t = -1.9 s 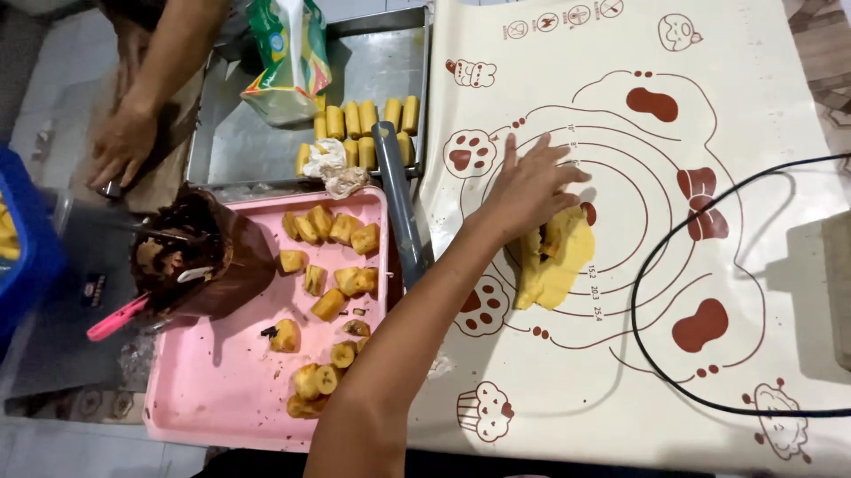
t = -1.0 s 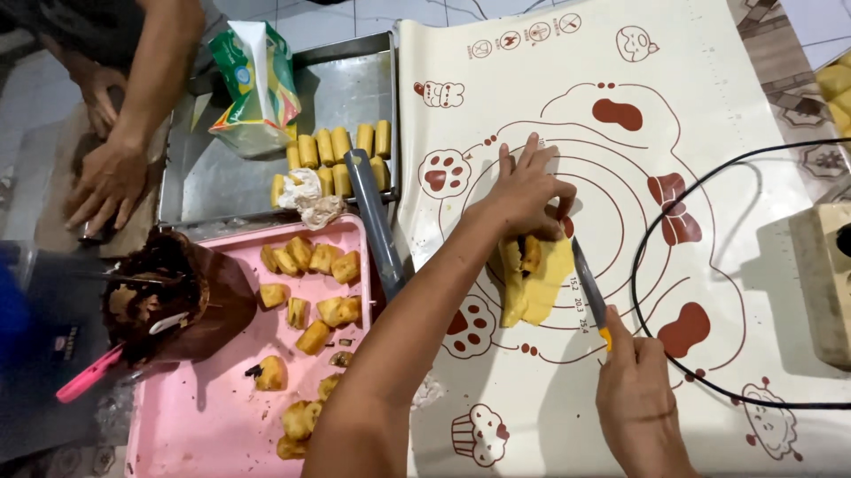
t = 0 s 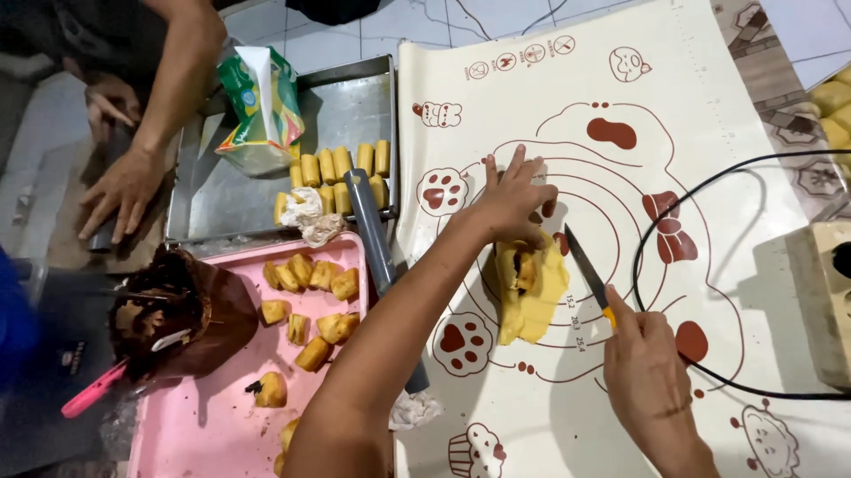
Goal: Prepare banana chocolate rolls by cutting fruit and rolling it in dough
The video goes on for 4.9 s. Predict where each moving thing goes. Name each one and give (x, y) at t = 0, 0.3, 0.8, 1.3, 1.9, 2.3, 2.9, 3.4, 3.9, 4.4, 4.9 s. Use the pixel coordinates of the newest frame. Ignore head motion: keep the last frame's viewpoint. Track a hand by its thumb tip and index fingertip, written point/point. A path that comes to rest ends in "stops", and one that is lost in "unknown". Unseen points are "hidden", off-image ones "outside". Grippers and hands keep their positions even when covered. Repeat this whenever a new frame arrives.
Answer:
knife with yellow handle: (604, 303) (589, 299) (609, 302) (594, 330) (614, 312) (592, 246) (609, 314) stops
yellow dough with banana filling: (532, 283) (527, 281) (529, 280) (526, 282) (527, 280) (524, 278) (514, 276) (503, 278) (497, 278) (490, 280) (485, 282)
left hand: (536, 249)/(541, 219) (535, 252)/(540, 225) (536, 251)/(539, 237) (541, 251)/(537, 239) (532, 242)/(538, 240) (527, 241)/(535, 241) (522, 240)/(531, 238) (515, 245)/(523, 243) (502, 242)/(510, 243) (494, 241)/(502, 241) (493, 246)/(499, 243)
right hand: (619, 337)/(615, 291) (606, 333)/(597, 286) (625, 346)/(618, 295) (608, 370)/(605, 320) (620, 353)/(625, 306) (554, 282)/(567, 251) (536, 287)/(551, 268) (524, 282)/(535, 279) (521, 282)/(528, 274) (516, 281)/(520, 269) (506, 289)/(505, 269)

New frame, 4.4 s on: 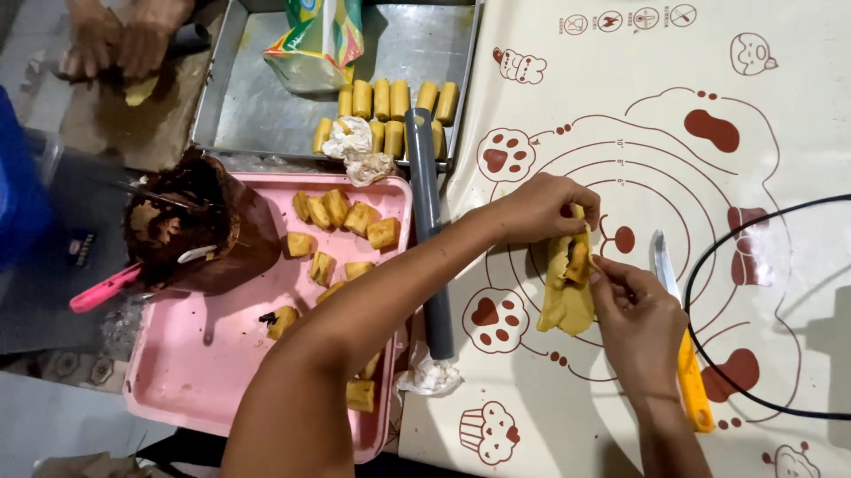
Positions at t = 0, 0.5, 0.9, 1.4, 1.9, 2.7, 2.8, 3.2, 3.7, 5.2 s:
gray pipe rolling pin: (428, 228) (428, 228) (428, 228) (428, 228) (428, 228) (428, 228) (428, 228) (428, 228) (428, 228) (556, 173)
left hand: (575, 229)/(584, 230) (570, 232)/(577, 231) (566, 233)/(574, 231) (567, 237)/(555, 236) (562, 250)/(553, 250) (559, 256)/(546, 251) (550, 258)/(542, 260) (547, 321)/(550, 299) (542, 318)/(560, 303) (524, 260)/(493, 240)
right hand: (596, 278)/(602, 266) (584, 284)/(588, 263) (580, 292)/(580, 262) (581, 293)/(585, 265) (614, 302)/(606, 269) (590, 321)/(584, 288) (596, 327)/(593, 293) (584, 334)/(576, 307) (590, 335)/(574, 310) (673, 357)/(701, 308)

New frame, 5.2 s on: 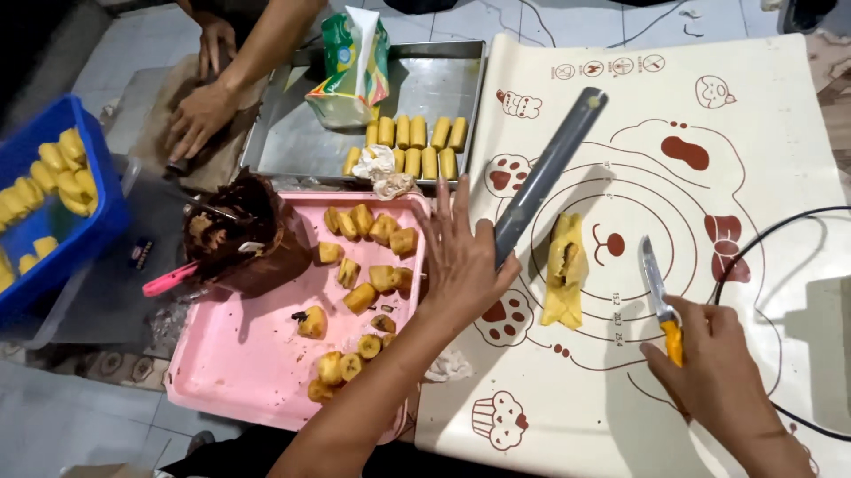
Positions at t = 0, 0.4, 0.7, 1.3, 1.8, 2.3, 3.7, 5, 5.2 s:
knife with yellow handle: (668, 323) (767, 220) (792, 149) stops
gray pipe rolling pin: (539, 189) (574, 208) (608, 217) (567, 223) (558, 231) (557, 220) (569, 207) (617, 235) (617, 247)
left hand: (514, 258)/(486, 242) (538, 238)/(530, 211) (515, 231)/(520, 205) (517, 219)/(534, 204) (528, 239)/(536, 203) (548, 218)/(541, 178) (529, 220)/(533, 195) (535, 217)/(558, 192) (534, 229)/(551, 203)
right hand: (653, 345)/(673, 300) (724, 279)/(731, 234) (627, 240)/(626, 187) (598, 244)/(600, 216) (594, 253)/(594, 216) (591, 222)/(594, 191) (614, 220)/(606, 190) (689, 278)/(691, 238) (679, 285)/(678, 247)

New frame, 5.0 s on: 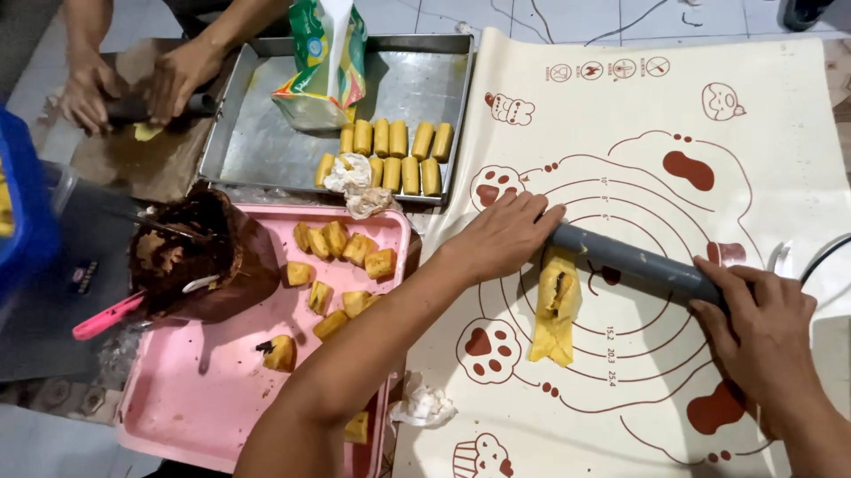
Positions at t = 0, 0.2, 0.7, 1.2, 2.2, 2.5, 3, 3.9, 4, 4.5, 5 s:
gray pipe rolling pin: (618, 258) (619, 271) (622, 274) (628, 252) (634, 228) (646, 244) (637, 247) (637, 237) (639, 233) (660, 202) (661, 210)
left hand: (529, 235)/(555, 209) (527, 249)/(547, 221) (540, 258)/(551, 208) (561, 217)/(561, 176) (569, 189)/(568, 158) (568, 202)/(569, 174) (559, 187)/(570, 151) (553, 210)/(551, 192) (552, 212)/(547, 188) (566, 199)/(567, 179) (560, 225)/(561, 217)
right hand: (695, 307)/(701, 264) (683, 315)/(685, 273) (682, 305)/(691, 265) (693, 256)/(705, 229) (656, 245)/(667, 216) (660, 267)/(678, 227) (648, 263)/(664, 212) (648, 252)/(643, 217) (649, 251)/(646, 211) (681, 225)/(687, 195) (587, 232)/(587, 222)

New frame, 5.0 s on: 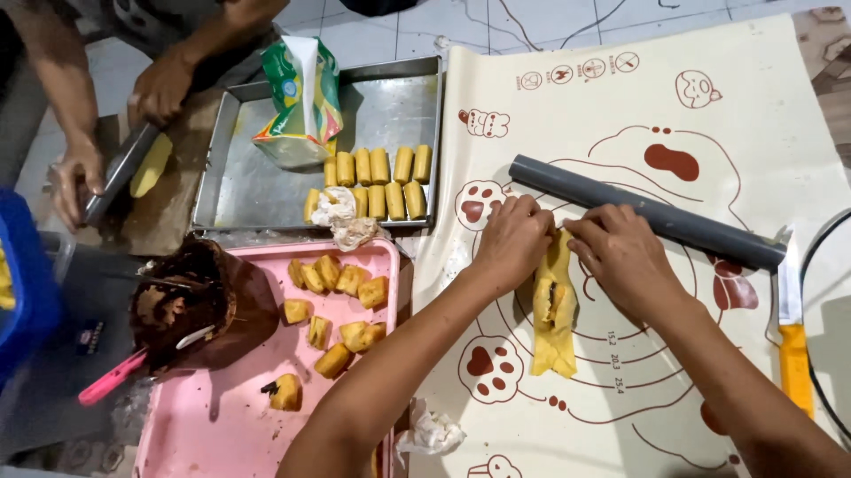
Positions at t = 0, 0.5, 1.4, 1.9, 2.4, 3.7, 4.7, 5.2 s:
left hand: (546, 237)/(546, 229) (549, 243)/(551, 236) (568, 318)/(544, 293) (565, 315)/(540, 297) (551, 328)/(530, 288) (551, 318)/(552, 283) (520, 307)/(515, 284) (526, 314)/(517, 283)
right hand: (572, 243)/(572, 232) (565, 257)/(563, 247) (565, 275)/(565, 272) (565, 298)/(561, 280) (577, 342)/(544, 299) (562, 322)/(568, 281) (539, 295)/(524, 274) (633, 250)/(636, 206)

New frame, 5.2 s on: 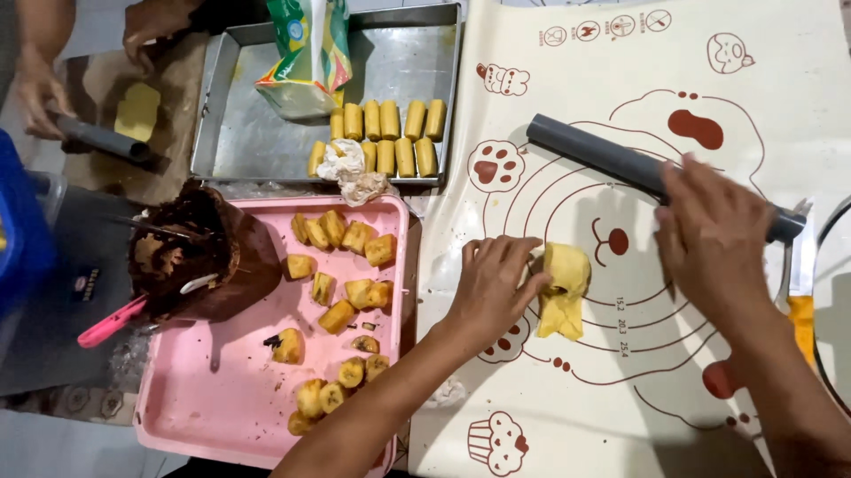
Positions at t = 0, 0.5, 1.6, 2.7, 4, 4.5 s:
gray pipe rolling pin: (662, 178) (652, 182) (635, 326) (617, 326) (609, 373) (466, 235)
left hand: (547, 280)/(539, 249) (571, 341)/(592, 299) (552, 333)/(530, 271) (530, 341)/(520, 284) (526, 401)/(537, 364) (447, 297)/(445, 281)
right hand: (660, 218)/(667, 173) (681, 226)/(687, 177) (669, 363)/(661, 305) (654, 367)/(637, 319) (638, 412)/(622, 371) (599, 391)/(585, 364)

